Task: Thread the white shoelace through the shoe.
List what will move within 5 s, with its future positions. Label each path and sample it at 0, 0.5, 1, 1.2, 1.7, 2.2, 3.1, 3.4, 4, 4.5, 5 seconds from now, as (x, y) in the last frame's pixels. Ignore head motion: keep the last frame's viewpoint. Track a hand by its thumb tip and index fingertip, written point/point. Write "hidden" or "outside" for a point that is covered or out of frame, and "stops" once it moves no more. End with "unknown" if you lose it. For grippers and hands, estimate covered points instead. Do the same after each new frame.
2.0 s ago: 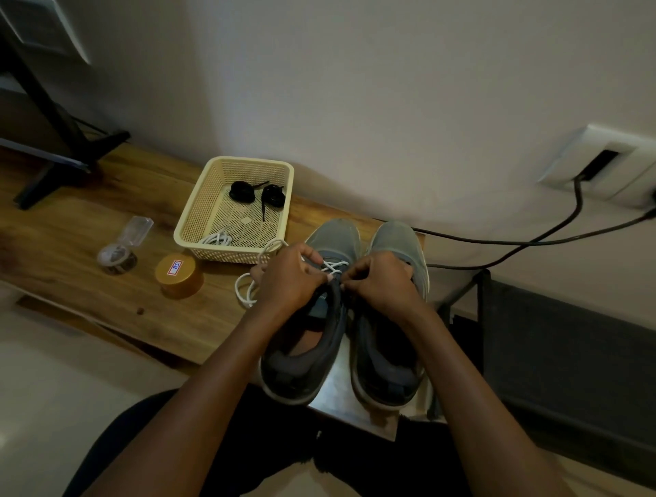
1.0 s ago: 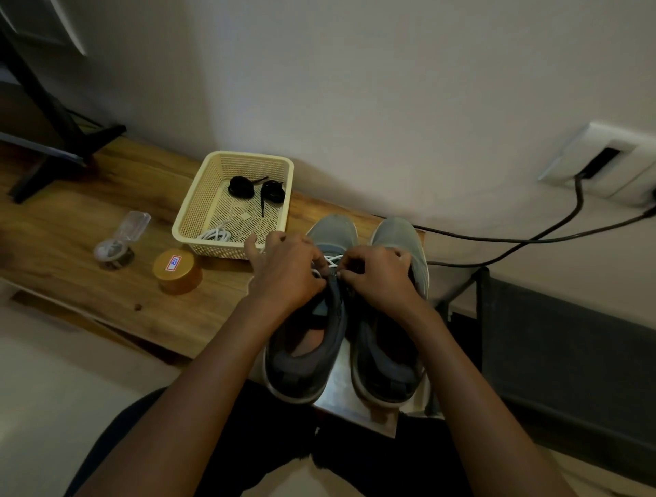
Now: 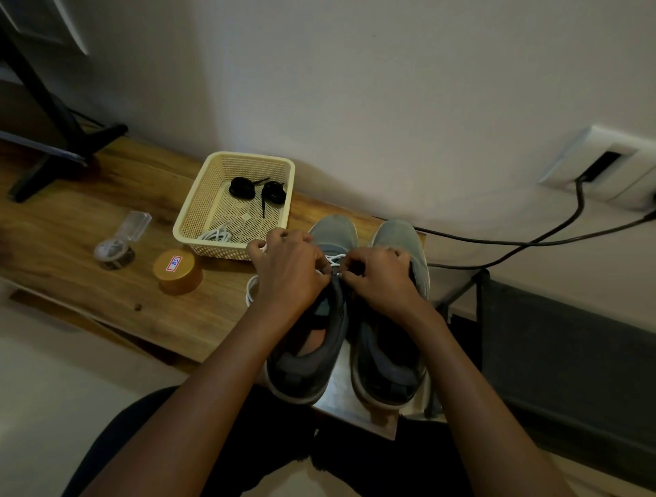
left hand: (329, 267)/(329, 263) (329, 266)/(331, 264) (334, 270)/(332, 265) (332, 272)/(331, 267) (330, 265)/(330, 265) (329, 267)/(329, 267) (329, 266)/(330, 269) (328, 265)/(329, 269) (328, 268)/(330, 265) (330, 262)/(331, 253) (349, 284)/(339, 248)
right hand: (344, 262)/(342, 270) (345, 264)/(344, 269) (354, 255)/(356, 263) (380, 231)/(382, 237) (345, 265)/(344, 264) (353, 262)/(347, 255) (357, 253)/(356, 254) (352, 261)/(345, 254) (353, 260)/(347, 251) (357, 258)/(358, 257) (376, 242)/(371, 239)

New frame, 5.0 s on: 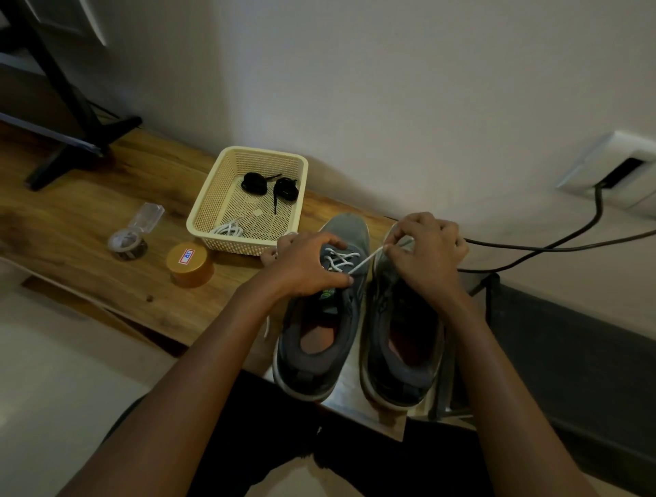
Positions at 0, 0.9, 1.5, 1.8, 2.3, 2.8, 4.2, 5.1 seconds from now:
white shoelace: (344, 262) (343, 261) (356, 234) (339, 252) (341, 257) (342, 261) (322, 250) (334, 256)
left hand: (361, 284)/(351, 247) (337, 226)/(338, 223) (384, 172)/(394, 158) (342, 171)/(362, 160) (360, 189)/(355, 170) (330, 293)/(322, 281) (307, 284)/(313, 276) (310, 254)/(320, 270)
right hand: (389, 242)/(384, 239) (371, 226)/(373, 226) (435, 111)/(442, 96) (391, 165)/(390, 156) (361, 200)/(360, 198) (366, 239)/(366, 245) (328, 260)/(324, 272) (365, 243)/(366, 248)

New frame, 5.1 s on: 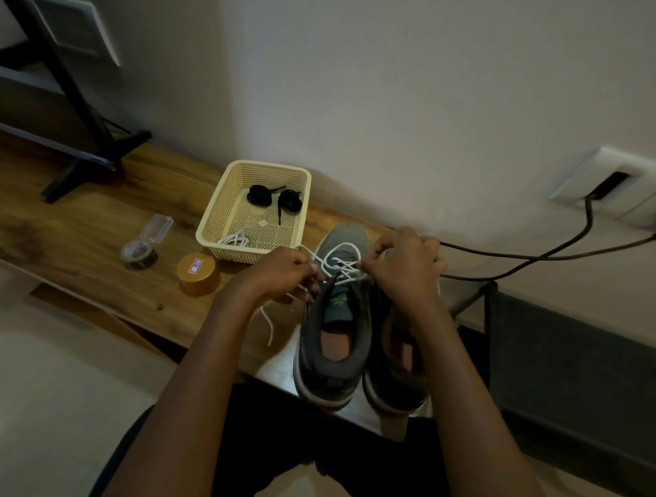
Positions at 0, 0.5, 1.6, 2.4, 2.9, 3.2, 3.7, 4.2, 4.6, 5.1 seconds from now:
white shoelace: (337, 265) (337, 267) (323, 266) (333, 269) (329, 266) (330, 266) (327, 268) (338, 266) (338, 257) (338, 246)
left hand: (314, 264)/(324, 279) (311, 268)/(314, 271) (295, 224)/(302, 232) (323, 270)/(318, 281) (304, 234)/(315, 243) (320, 272)/(319, 276) (298, 255)/(308, 273) (332, 252)/(332, 265) (341, 197)/(357, 203) (321, 172)/(340, 182)
right hand: (367, 254)/(368, 258) (346, 279)/(363, 284) (348, 277)/(361, 286) (366, 269)/(366, 281) (366, 277)/(363, 274) (366, 276)/(362, 278) (372, 272)/(365, 280) (372, 249)/(366, 259) (331, 232)/(327, 230) (352, 249)/(346, 241)

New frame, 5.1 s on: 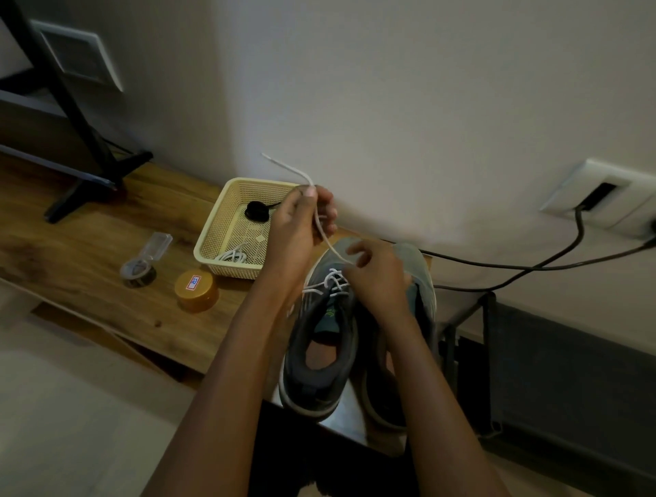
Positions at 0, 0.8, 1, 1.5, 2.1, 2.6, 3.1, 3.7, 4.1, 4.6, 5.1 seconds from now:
white shoelace: (332, 261) (335, 274) (329, 276) (337, 284) (326, 278) (329, 278) stops
left hand: (313, 190)/(332, 200) (334, 207)/(328, 202) (244, 172)/(242, 165) (329, 303)/(327, 295) (327, 294)/(329, 293) (330, 287)/(332, 292) (334, 295)/(332, 290) (327, 286)/(327, 288) (331, 284)/(330, 287) (337, 286)/(338, 288) (350, 281)/(328, 246)
right hand: (346, 264)/(341, 255) (344, 228)/(342, 231) (363, 236)/(359, 245) (356, 301)/(347, 311) (354, 309)/(339, 311) (359, 310)/(353, 318) (361, 301)/(355, 313) (353, 291)/(340, 297) (351, 292)/(344, 295) (357, 292)/(358, 304) (344, 281)/(345, 288)

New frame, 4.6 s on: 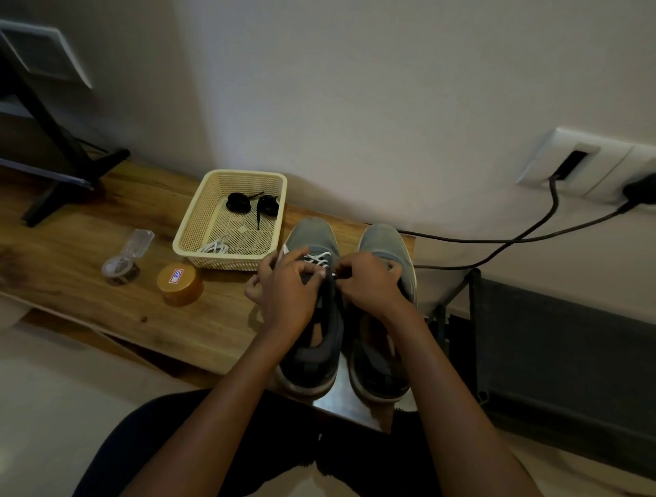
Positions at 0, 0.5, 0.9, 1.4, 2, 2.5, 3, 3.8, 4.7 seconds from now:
left hand: (320, 270)/(321, 271) (331, 263)/(309, 232) (316, 274)/(307, 237) (325, 270)/(321, 261) (327, 296)/(320, 263) (311, 262)/(310, 244) (333, 293)/(325, 276) (329, 294)/(321, 274) (328, 293)/(321, 262)
right hand: (338, 274)/(339, 284) (325, 264)/(325, 270) (341, 256)/(337, 267) (328, 267)/(326, 266) (344, 253)/(334, 242) (333, 269)/(330, 271) (362, 248)/(354, 251) (357, 245)/(356, 245) (337, 254)/(328, 238)

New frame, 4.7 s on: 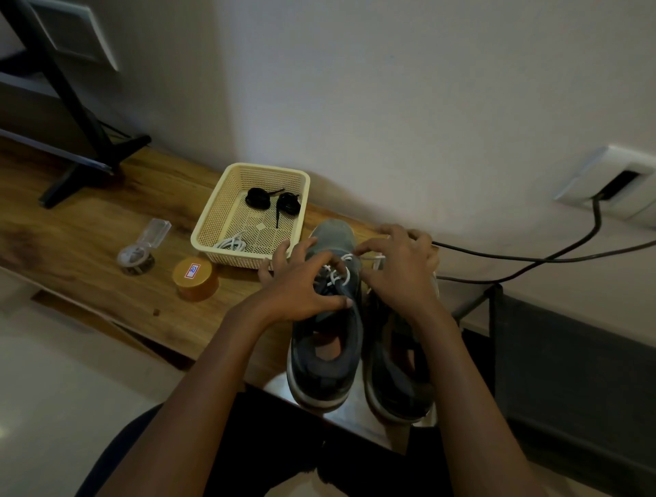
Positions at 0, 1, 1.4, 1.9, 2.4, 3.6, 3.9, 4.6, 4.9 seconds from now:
white shoelace: (337, 273) (332, 273) (342, 271) (332, 271) (347, 265) (321, 273) stops
left hand: (350, 302)/(343, 268) (349, 300)/(338, 251) (346, 301)/(348, 276) (342, 207)/(360, 194) (395, 175)/(414, 162) (303, 287)/(307, 290) (302, 287)/(305, 292) (307, 286)/(310, 286) (309, 287)/(313, 282)
right hand: (361, 261)/(353, 244) (352, 271)/(343, 261) (360, 246)/(362, 251) (398, 198)/(396, 185) (402, 151)/(405, 133) (332, 271)/(330, 268) (326, 276)/(326, 272) (323, 283)/(321, 278) (322, 280)/(318, 284)

